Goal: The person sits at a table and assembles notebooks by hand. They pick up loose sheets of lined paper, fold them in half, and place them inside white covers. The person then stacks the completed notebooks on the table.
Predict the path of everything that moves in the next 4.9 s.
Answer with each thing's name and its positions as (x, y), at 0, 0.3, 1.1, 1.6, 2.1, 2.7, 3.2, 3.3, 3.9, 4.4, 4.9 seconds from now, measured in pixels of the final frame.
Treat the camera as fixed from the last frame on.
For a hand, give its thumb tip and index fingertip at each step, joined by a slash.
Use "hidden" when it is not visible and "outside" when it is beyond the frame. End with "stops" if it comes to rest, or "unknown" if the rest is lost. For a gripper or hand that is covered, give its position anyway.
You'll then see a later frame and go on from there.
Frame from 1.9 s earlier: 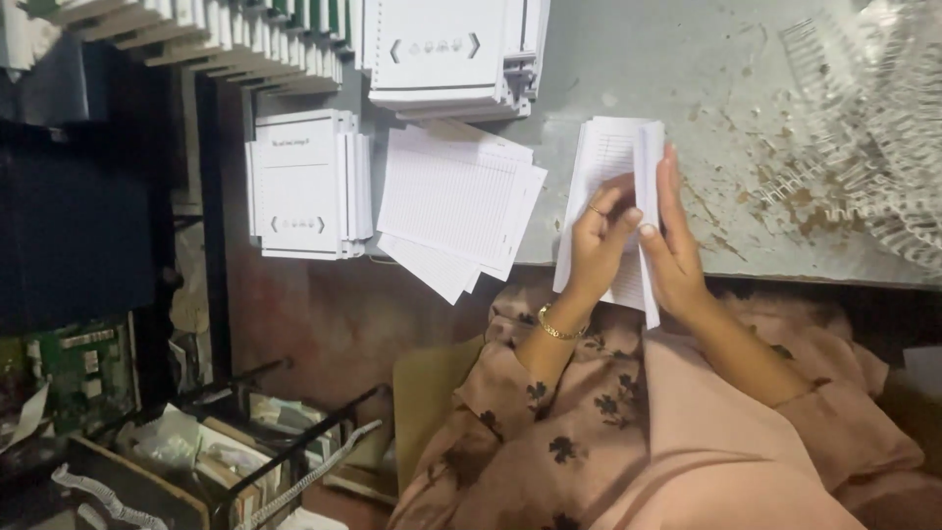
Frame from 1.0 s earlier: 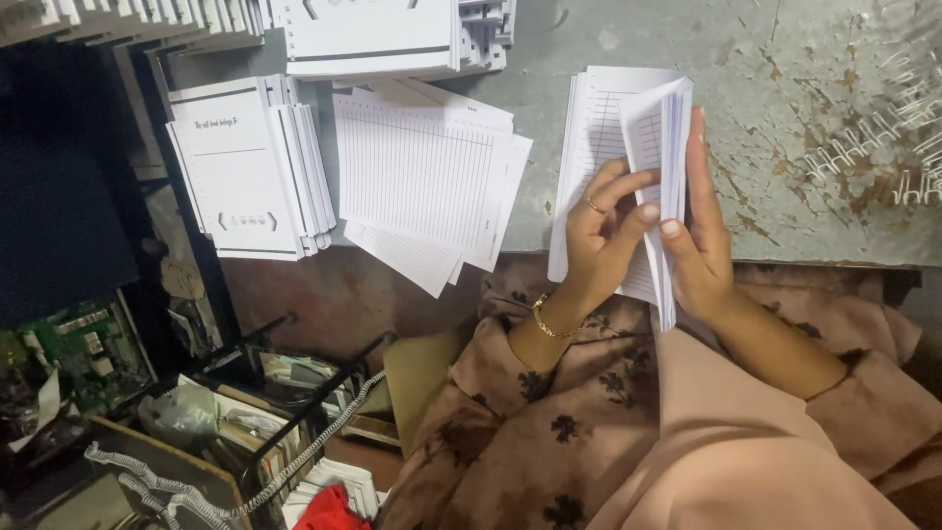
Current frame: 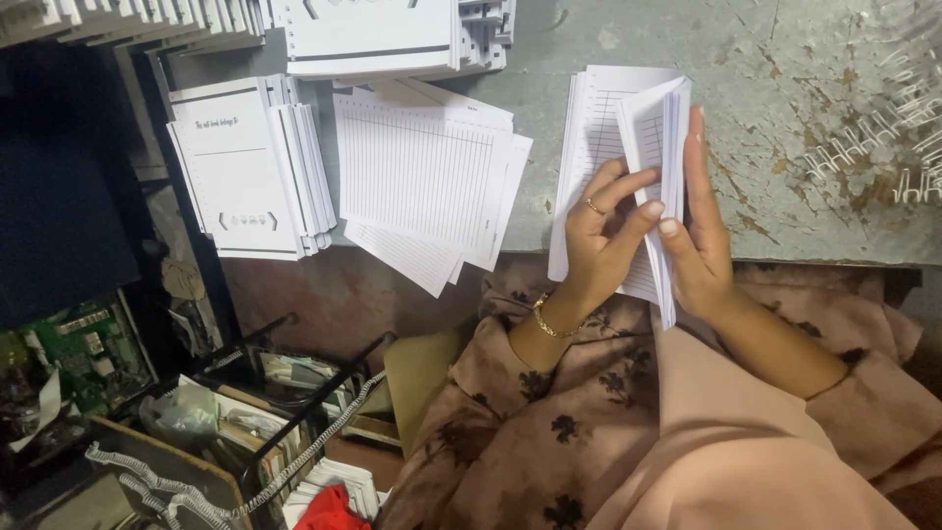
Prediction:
thick stack of punched lined paper: (611, 180) (610, 180) (612, 180) (612, 196) (632, 196) (649, 190) (625, 213) (626, 219) (640, 209) (605, 200) (604, 179)
thin batch of lined sheets: (652, 191) (651, 192) (651, 192) (657, 197) (642, 182) (510, 278) (426, 179) stops
left hand: (656, 206)/(653, 171) (650, 200)/(640, 152) (657, 200)/(658, 166) (649, 195)/(665, 175) (701, 243)/(706, 212) (436, 344)/(473, 322) (463, 226)/(480, 220) (469, 222)/(481, 226) (628, 178)/(635, 155) (655, 189)/(665, 159) (654, 192)/(659, 159)
right hand: (662, 214)/(694, 129) (663, 212)/(694, 130) (664, 214)/(695, 132) (679, 209)/(709, 132) (685, 186)/(728, 109) (689, 203)/(729, 118) (673, 229)/(717, 140) (673, 233)/(717, 144) (684, 227)/(730, 140) (660, 211)/(688, 131) (658, 206)/(687, 125)

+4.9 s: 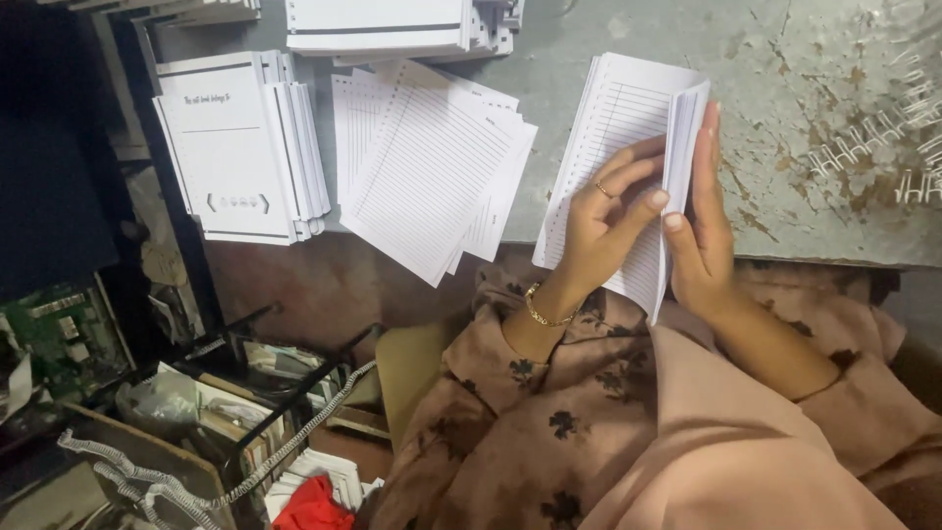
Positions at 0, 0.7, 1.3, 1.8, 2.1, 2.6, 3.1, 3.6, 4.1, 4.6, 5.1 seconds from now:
thick stack of punched lined paper: (615, 177) (614, 179) (615, 180) (614, 180) (615, 180) (615, 179) (615, 179) (614, 181) (605, 190) (607, 206) (665, 176)
thin batch of lined sheets: (676, 191) (662, 191) (666, 193) (662, 192) (662, 192) (662, 192) (663, 192) (663, 193) (665, 202) (658, 208) (485, 277)
left hand: (665, 192)/(672, 159) (665, 197)/(664, 159) (657, 188)/(657, 134) (651, 185)/(662, 147) (656, 198)/(661, 160) (654, 189)/(656, 142) (663, 200)/(665, 163) (666, 195)/(670, 158) (664, 190)/(656, 138) (661, 221)/(662, 168) (434, 282)/(406, 236)
right hand: (669, 206)/(703, 125) (668, 209)/(703, 128) (668, 207)/(703, 126) (669, 210)/(701, 129) (667, 209)/(702, 129) (668, 210)/(700, 128) (668, 208)/(703, 128) (670, 208)/(702, 129) (675, 207)/(707, 131) (677, 212)/(731, 121) (726, 165)/(742, 84)

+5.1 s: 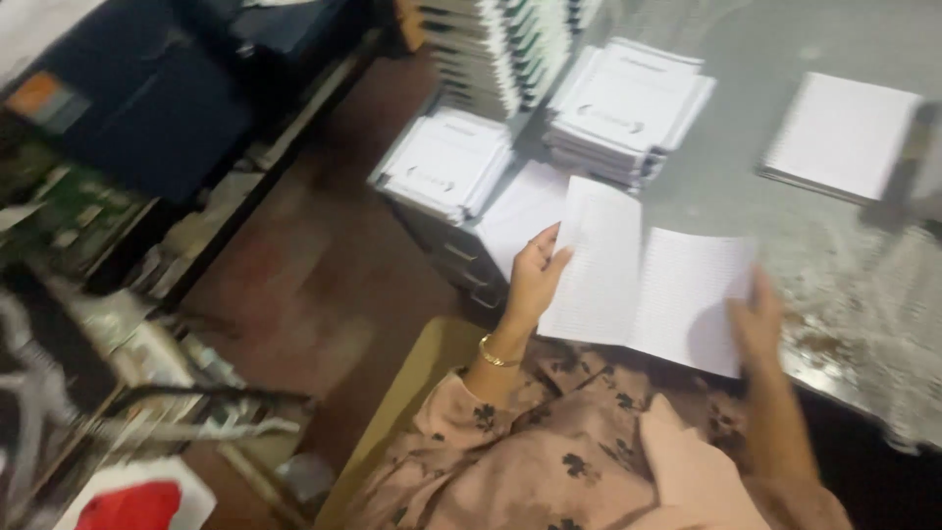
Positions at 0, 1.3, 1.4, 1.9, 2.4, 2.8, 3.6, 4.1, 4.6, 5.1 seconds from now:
thin batch of lined sheets: (596, 265) (602, 297) (596, 288) (626, 281) (623, 288) (606, 295) hidden hidden hidden hidden
page set with printed white cover: (445, 158) (445, 158) (445, 158) (457, 155) (452, 154) (498, 173) (650, 380) (710, 304) (718, 311) (719, 309)
left hand: (570, 249)/(564, 223) (559, 289)/(553, 297) (555, 280)/(559, 283) (435, 173)/(413, 163) (427, 156)/(407, 159) (457, 191)/(440, 179) (608, 344)/(595, 331) (649, 280)/(632, 268) (657, 296)/(646, 271) (634, 299)/(637, 288)
right hand: (732, 299)/(748, 262) (694, 296)/(681, 272) (634, 328)/(642, 287) (639, 311)/(643, 296) (642, 312)/(643, 294) (627, 301)/(641, 281) (673, 393)/(661, 347) (768, 341)/(774, 333) (762, 353)/(776, 332) (757, 348)/(764, 356)

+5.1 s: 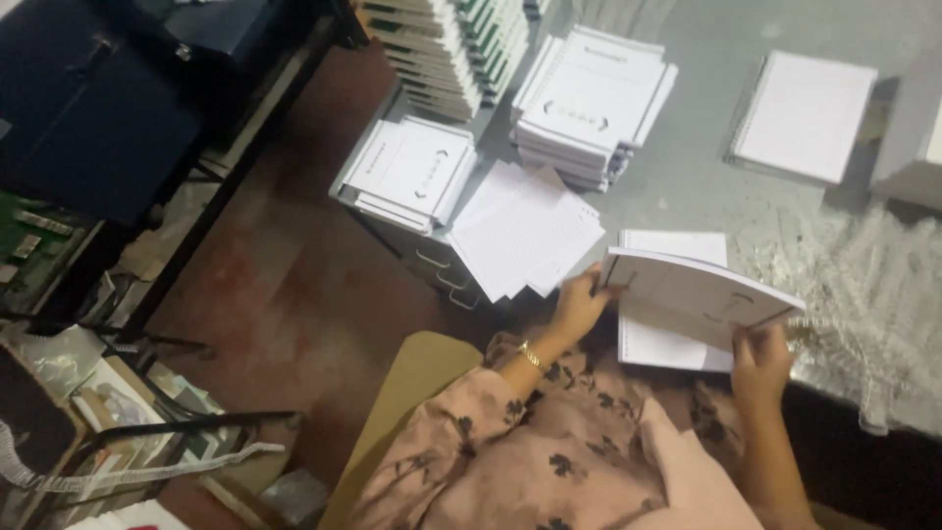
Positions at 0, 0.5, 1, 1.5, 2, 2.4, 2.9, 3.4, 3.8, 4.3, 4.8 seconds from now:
page set with printed white cover: (699, 291) (629, 86) (598, 67) (595, 77) stops
page set with printed white cover: (408, 165) (408, 165) (408, 165) (413, 158) (409, 161) (409, 161) (409, 161) (409, 161) (411, 162) (420, 179) (428, 205)
left hand: (615, 288)/(617, 276) (566, 101)/(545, 66) (550, 71)/(530, 50) (377, 160)/(364, 152) (381, 204)/(400, 209) (415, 218)/(433, 219) (432, 220)/(438, 220) (431, 214)/(438, 214) (427, 196)/(438, 207) (437, 225)/(442, 230) (437, 247)/(431, 247)
right hand: (737, 327)/(744, 334) (664, 129)/(691, 114) (633, 95)/(660, 88) (652, 196)/(655, 183) (554, 269)/(547, 258) (578, 291)/(567, 285) (595, 308)/(576, 303) (599, 315)/(583, 304) (603, 316)/(587, 305) (606, 316)/(588, 305) (591, 320)/(581, 300)

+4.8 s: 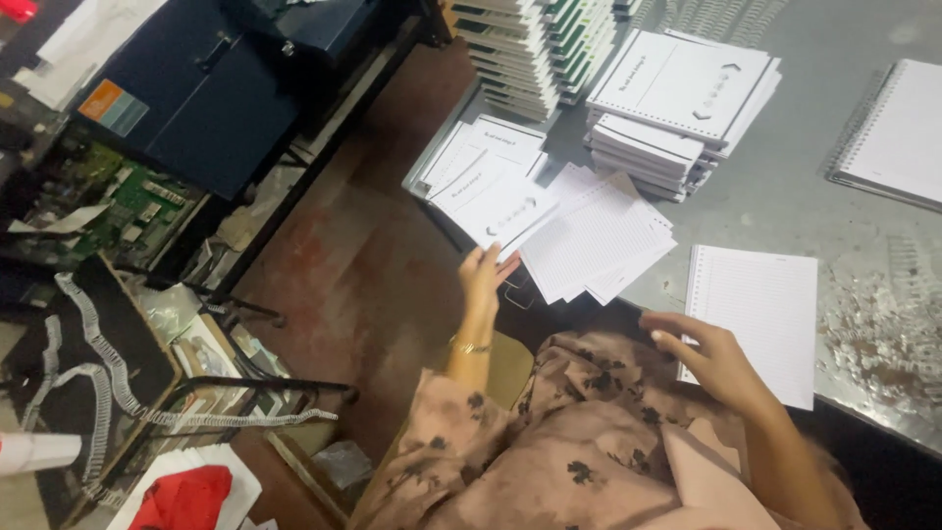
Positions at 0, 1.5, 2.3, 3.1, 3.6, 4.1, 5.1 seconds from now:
thin batch of lined sheets: (592, 238) (600, 244) (661, 322) (734, 382) (690, 352) (716, 388) hidden
page set with printed white cover: (493, 203) (780, 360) (763, 366) (747, 377) (700, 345) (725, 379) (769, 328)
left hand: (498, 245)/(492, 245) (604, 231)/(588, 187) (664, 287)/(674, 279) (698, 334)/(705, 325) (660, 312)/(636, 297) (661, 342)/(661, 330) (714, 317)/(695, 254)
right hand: (650, 332)/(641, 311) (821, 399)/(840, 354) (817, 389)/(824, 336) (895, 399)/(829, 369) (730, 386)/(744, 369) (782, 407)/(795, 372) (787, 354)/(843, 315)

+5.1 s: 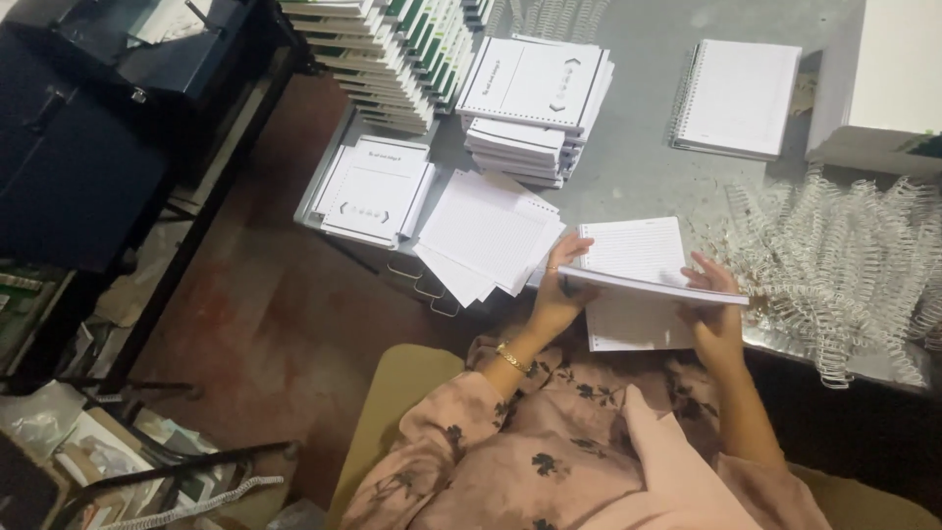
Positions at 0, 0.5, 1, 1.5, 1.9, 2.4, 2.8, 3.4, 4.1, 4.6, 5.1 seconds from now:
page set with printed white cover: (652, 287) (654, 269) (655, 273) (654, 279) (657, 283) (653, 291) (652, 285) (617, 304) (521, 135) (545, 75) (538, 73)
left hand: (606, 289)/(578, 236) (596, 267)/(582, 244) (591, 267)/(589, 252) (586, 285)/(585, 251) (596, 276)/(591, 260) (595, 270)/(588, 242) (579, 274)/(581, 269) (544, 288)/(550, 272) (330, 230)/(337, 213) (296, 229)/(308, 215) (316, 222)/(326, 209)
right hand: (671, 306)/(703, 262) (699, 299)/(705, 285) (699, 301)/(712, 284) (600, 302)/(624, 249) (612, 299)/(644, 251) (677, 305)/(739, 277) (698, 303)/(706, 301) (728, 308)/(695, 291) (581, 145)/(590, 121) (582, 84)/(592, 76) (579, 96)/(591, 96)

